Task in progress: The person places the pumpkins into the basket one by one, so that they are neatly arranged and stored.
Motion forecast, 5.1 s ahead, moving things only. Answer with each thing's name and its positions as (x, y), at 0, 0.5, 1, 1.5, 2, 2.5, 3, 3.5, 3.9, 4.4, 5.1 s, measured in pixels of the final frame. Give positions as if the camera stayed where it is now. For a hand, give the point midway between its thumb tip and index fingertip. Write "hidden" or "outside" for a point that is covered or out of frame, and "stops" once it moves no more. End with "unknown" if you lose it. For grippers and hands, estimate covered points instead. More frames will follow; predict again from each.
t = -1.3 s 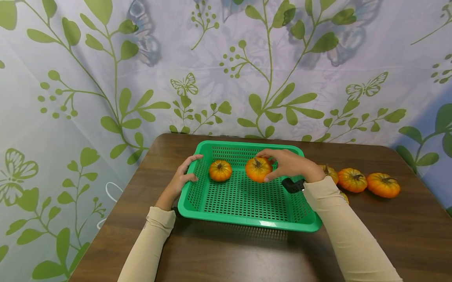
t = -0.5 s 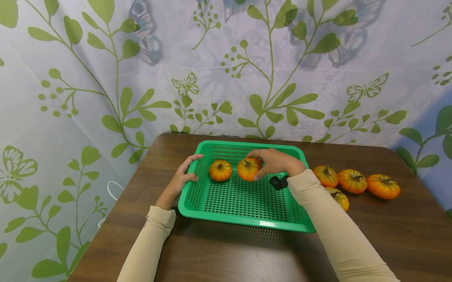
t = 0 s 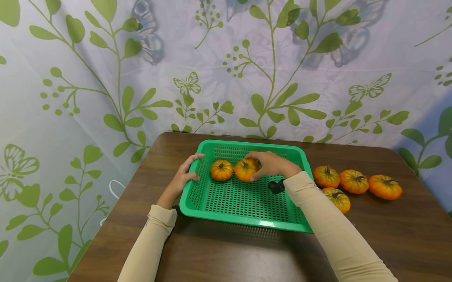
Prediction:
right hand: (250, 169) (251, 170) (251, 172) (249, 172) (249, 170) (250, 168) (254, 166) (253, 164) (253, 160) (259, 155) (276, 151)

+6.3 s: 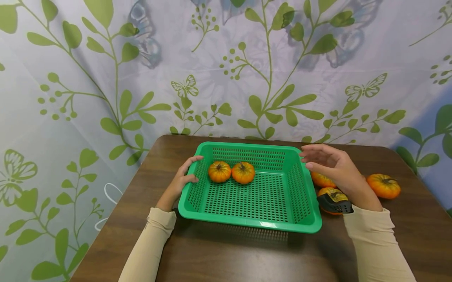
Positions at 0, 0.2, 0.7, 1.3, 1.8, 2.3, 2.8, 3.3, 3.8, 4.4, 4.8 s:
right hand: (308, 157) (315, 158) (327, 164) (335, 177) (338, 187) (341, 191) (341, 195) (341, 197) (341, 198) (343, 197) (344, 195)

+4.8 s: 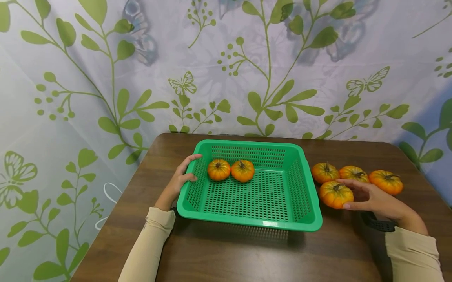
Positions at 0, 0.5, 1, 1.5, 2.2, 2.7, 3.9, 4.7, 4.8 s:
small orange pumpkin: (336, 194) (338, 187) (335, 181) (329, 178) (316, 176) (306, 176) (283, 167) (272, 170) (271, 170)
right hand: (345, 193) (347, 185) (345, 180) (339, 177) (326, 176) (315, 176) (289, 166) (276, 168) (276, 168)

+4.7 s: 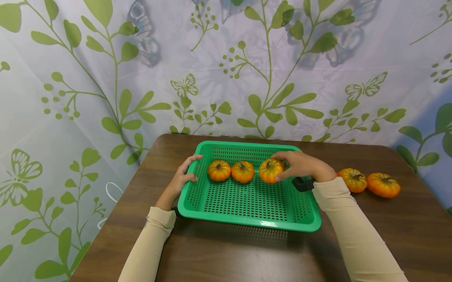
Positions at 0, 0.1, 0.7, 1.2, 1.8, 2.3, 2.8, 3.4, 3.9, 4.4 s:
right hand: (276, 169) (276, 169) (274, 168) (271, 171) (273, 173) (273, 172) (276, 169) (276, 167) (282, 166) (295, 161)

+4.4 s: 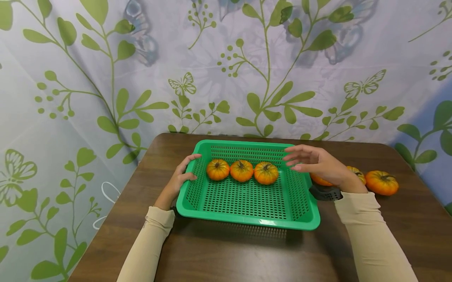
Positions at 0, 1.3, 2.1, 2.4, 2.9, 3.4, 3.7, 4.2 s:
right hand: (294, 160) (336, 154) (375, 155) (390, 160) (406, 170) (405, 177) (398, 180) (393, 181)

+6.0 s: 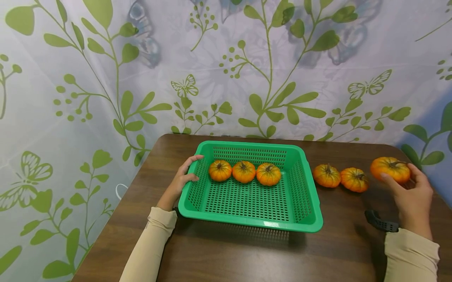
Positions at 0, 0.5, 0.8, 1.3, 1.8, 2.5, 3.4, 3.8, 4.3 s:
small orange pumpkin: (391, 171) (375, 167) (367, 166) (357, 166) (347, 166) (327, 171) (306, 173) (294, 174) (279, 174)
right hand: (402, 171) (386, 166) (377, 165) (367, 164) (356, 164) (337, 169) (314, 170) (301, 172) (285, 172)

